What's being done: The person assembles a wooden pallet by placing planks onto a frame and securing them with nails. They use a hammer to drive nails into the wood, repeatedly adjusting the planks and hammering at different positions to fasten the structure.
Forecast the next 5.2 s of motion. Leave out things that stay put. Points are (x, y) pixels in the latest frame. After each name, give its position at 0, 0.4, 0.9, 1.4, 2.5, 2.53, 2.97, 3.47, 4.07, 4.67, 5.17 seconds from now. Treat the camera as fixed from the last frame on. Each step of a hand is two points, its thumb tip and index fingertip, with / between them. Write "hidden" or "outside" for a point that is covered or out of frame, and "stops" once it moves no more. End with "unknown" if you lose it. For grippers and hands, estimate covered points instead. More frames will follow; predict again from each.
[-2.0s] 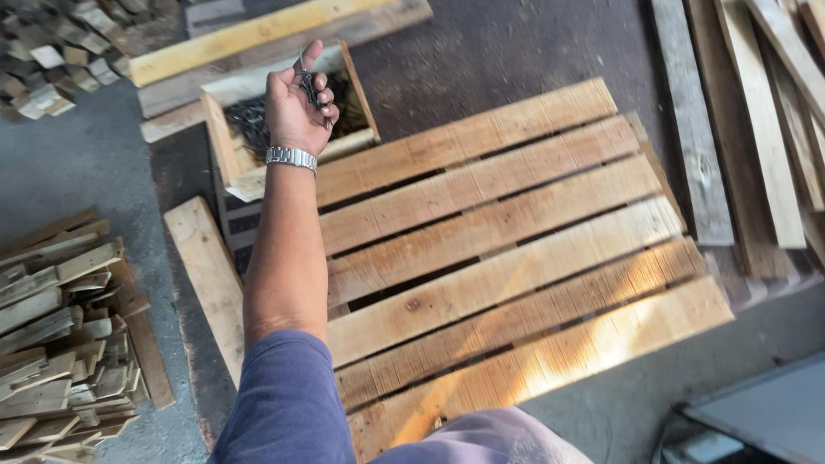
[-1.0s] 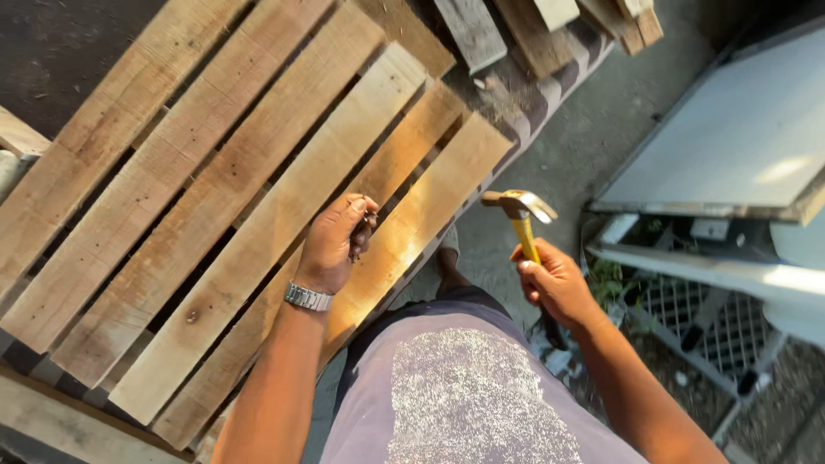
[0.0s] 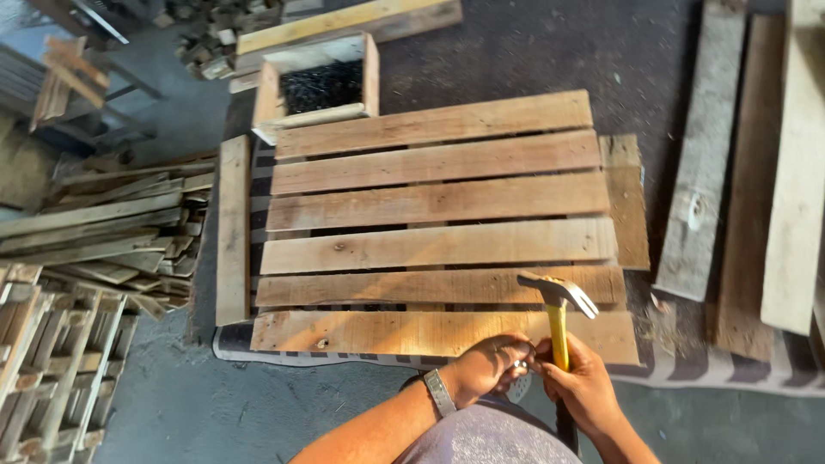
claw hammer with yellow and black handle: (559, 342) (579, 328) (612, 343) (631, 355) (538, 297) (536, 298) (475, 290) (450, 272) (422, 254) (503, 310) (694, 402)
handful of dark nails: (516, 363) (473, 355) (498, 349) (518, 374) (434, 346) (429, 347) (350, 333) hidden hidden hidden hidden
single steel nail: hidden (541, 352) hidden hidden (515, 330) (513, 330) (458, 320) hidden hidden (473, 318) (607, 290)
left hand: (523, 346)/(534, 353) (480, 329)/(498, 331) (510, 337)/(521, 335) (532, 353)/(553, 355) (440, 330)/(456, 315) (436, 330)/(454, 315) (356, 306)/(355, 316) (339, 316)/(345, 325) (298, 303)/(302, 303) (465, 318)/(474, 317) (611, 294)/(613, 288)
right hand: (542, 363)/(540, 351) (559, 350)/(562, 340) (582, 359)/(593, 353) (603, 375)/(608, 361) (528, 329)/(525, 312) (526, 328)/(523, 311) (465, 321)/(467, 305) unknown

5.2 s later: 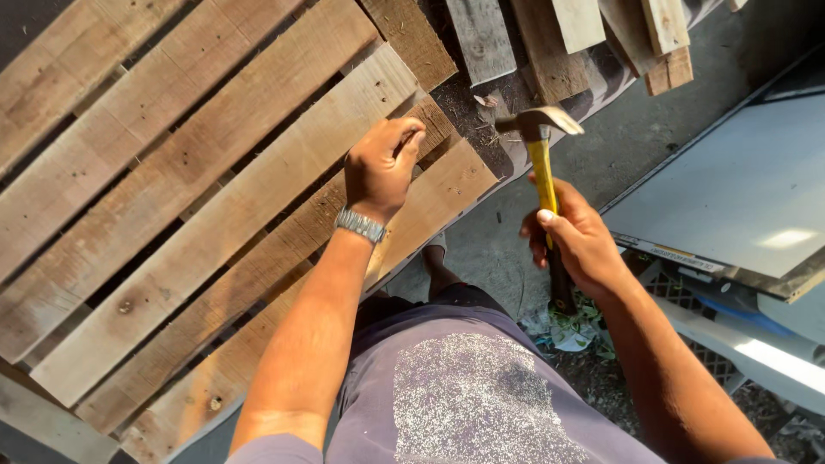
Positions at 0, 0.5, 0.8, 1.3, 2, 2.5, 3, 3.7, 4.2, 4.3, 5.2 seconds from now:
claw hammer with yellow and black handle: (544, 184) (532, 168) (526, 151) (513, 153) (548, 118) (527, 137) (508, 142) (547, 90) (747, 106) (584, 132) (515, 113)
handful of dark nails: hidden hidden hidden hidden hidden hidden (389, 107) (371, 99) (375, 98) (375, 97) (378, 104)
single steel nail: (415, 133) (434, 119) (439, 119) (430, 107) stops
left hand: (420, 135)/(417, 129) (436, 119)/(431, 118) (438, 119)/(434, 118) (431, 103)/(429, 103) (423, 111)/(427, 99) (423, 109)/(427, 98) (396, 92)/(383, 78) (377, 90)/(360, 81) (381, 89)/(368, 84) (381, 89)/(369, 84) (382, 87)/(375, 82)
right hand: (544, 217)/(534, 187) (540, 205)/(529, 192) (534, 191)/(526, 170) (522, 187)/(520, 176) (541, 162)/(538, 143) (526, 167)/(525, 146) (520, 171)/(521, 157) (554, 146)/(555, 137) (599, 121)/(585, 117) (544, 150)/(551, 143) (529, 141)/(537, 140)

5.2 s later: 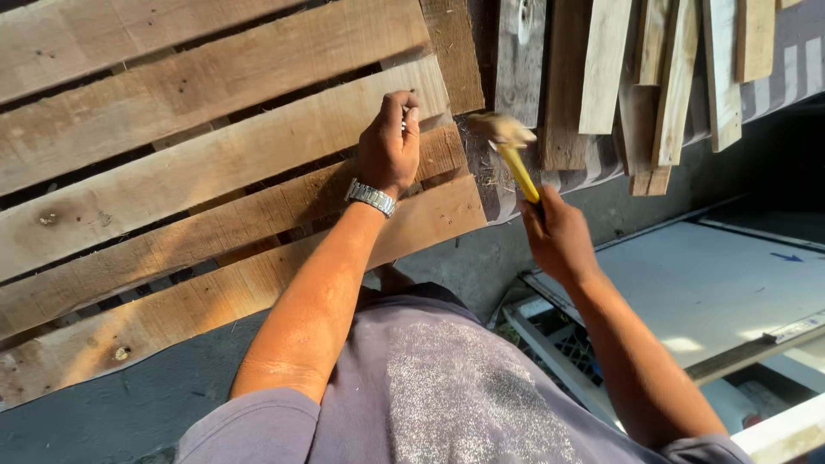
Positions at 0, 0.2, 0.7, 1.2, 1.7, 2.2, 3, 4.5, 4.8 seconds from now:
claw hammer with yellow and black handle: (520, 174) (530, 173) (524, 186) (521, 158) (482, 59) (445, 40) (510, 109) (515, 75) (534, 63)
handful of dark nails: (404, 121) (379, 114) (336, 247) (355, 226) (381, 145) (403, 144) (404, 67) hidden hidden
single steel nail: hidden hidden hidden hidden (392, 109) (410, 108) (428, 39) (432, 46) (431, 48)
left hand: (414, 107)/(409, 100) (391, 111)/(386, 102) (343, 232)/(350, 223) (360, 203)/(364, 208) (381, 120)/(381, 118) (403, 120)/(412, 113) (426, 60)/(419, 58) (428, 60)/(427, 54) (428, 61)/(426, 53)
right hand: (523, 204)/(529, 205) (526, 208)/(524, 214) (515, 214)/(510, 223) (514, 189)/(507, 197) (465, 121)/(484, 107) (439, 107)/(450, 84) (516, 138)/(516, 147) (531, 115)/(530, 109) (549, 105)/(547, 86)

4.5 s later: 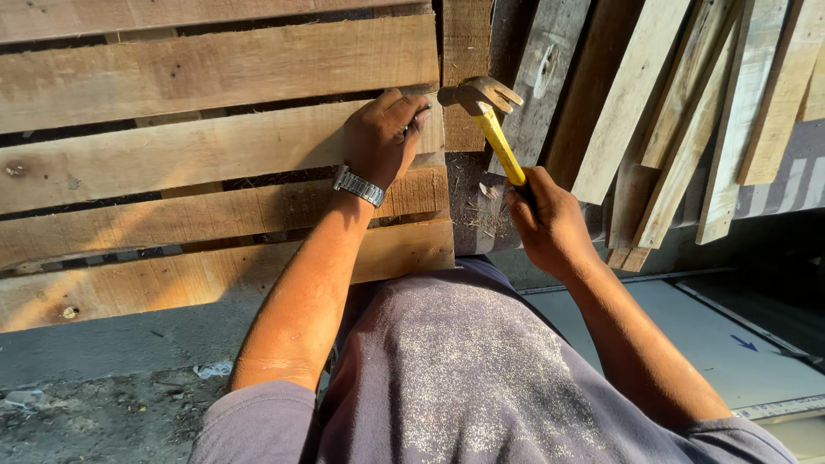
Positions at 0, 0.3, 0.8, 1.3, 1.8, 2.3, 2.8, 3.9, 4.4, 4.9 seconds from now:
claw hammer with yellow and black handle: (504, 151) (521, 152) (517, 167) (537, 154) (487, 148) (590, 170) (519, 138) (633, 139) (483, 149) (531, 178)
left hand: (424, 112)/(423, 107) (425, 111)/(424, 104) (423, 114)/(421, 106) (370, 79)/(378, 78) (360, 79)/(371, 75) (358, 76)/(369, 74) (362, 75)/(373, 76) (361, 73)/(371, 75) (359, 78)/(365, 75) (338, 110)/(355, 113)
right hand: (510, 195)/(512, 186) (525, 196)/(528, 177) (516, 201)/(520, 181) (529, 187)/(535, 173) (503, 187)/(513, 177) (549, 192)/(540, 201) (526, 166)/(522, 180) (559, 163)/(553, 171) (497, 186)/(510, 184) (526, 202)/(527, 214)

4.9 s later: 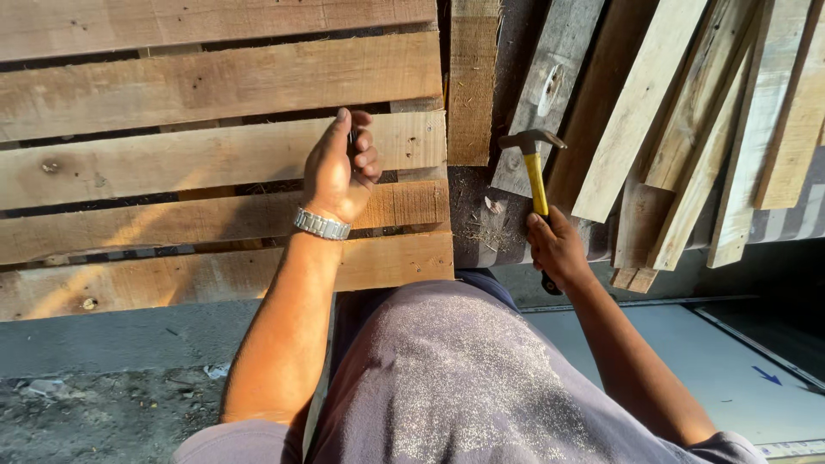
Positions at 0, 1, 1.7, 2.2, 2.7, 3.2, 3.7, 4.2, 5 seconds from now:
claw hammer with yellow and black handle: (536, 191) (513, 182) (516, 94) (505, 87) (522, 106) (495, 129) (493, 129) (495, 125) (493, 115)
handful of dark nails: (352, 142) (379, 88) hidden hidden hidden hidden hidden hidden hidden
single steel nail: hidden (381, 69) (427, 41) stops
left hand: (346, 119)/(363, 123) (390, 80)/(390, 83) (430, 42)/(424, 33) (428, 44)/(423, 39) (401, 109)/(379, 29) (404, 115)/(387, 29) (408, 111)/(390, 30) (409, 112)/(395, 31) (409, 114)/(388, 27)
right hand: (531, 215)/(532, 226) (511, 208)/(517, 220) (521, 144)/(526, 122) (497, 128)/(503, 109) (519, 140)/(510, 142) (497, 157)/(485, 166) (496, 153)/(482, 165) (495, 151)/(482, 161) (495, 145)/(487, 151)

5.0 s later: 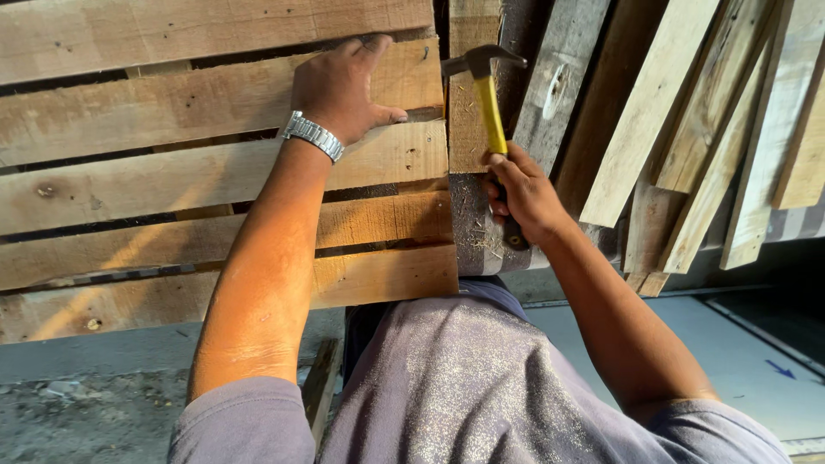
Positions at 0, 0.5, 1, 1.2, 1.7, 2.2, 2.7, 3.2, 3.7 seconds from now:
claw hammer with yellow and black handle: (492, 125) (478, 92) (544, 54) (506, 102) (548, 67) (486, 91) (543, 159) (523, 151) (523, 153)
handful of dark nails: hidden hidden hidden hidden hidden hidden (342, 154) (371, 132) (379, 129)
left hand: (406, 126)/(381, 37) (405, 123)/(381, 34) (405, 114)/(382, 33) (407, 111)/(383, 36) (405, 123)/(381, 33) (407, 118)/(380, 32) (331, 135)/(338, 123) (358, 103)/(371, 101) (380, 114)/(384, 106)
right hand: (495, 156)/(487, 162) (503, 128)/(507, 118) (530, 121)/(532, 115) (518, 132)/(522, 126) (514, 115)/(523, 114) (500, 131)/(516, 127) (537, 183)/(535, 194) (520, 176)/(518, 184) (518, 175)/(516, 185)

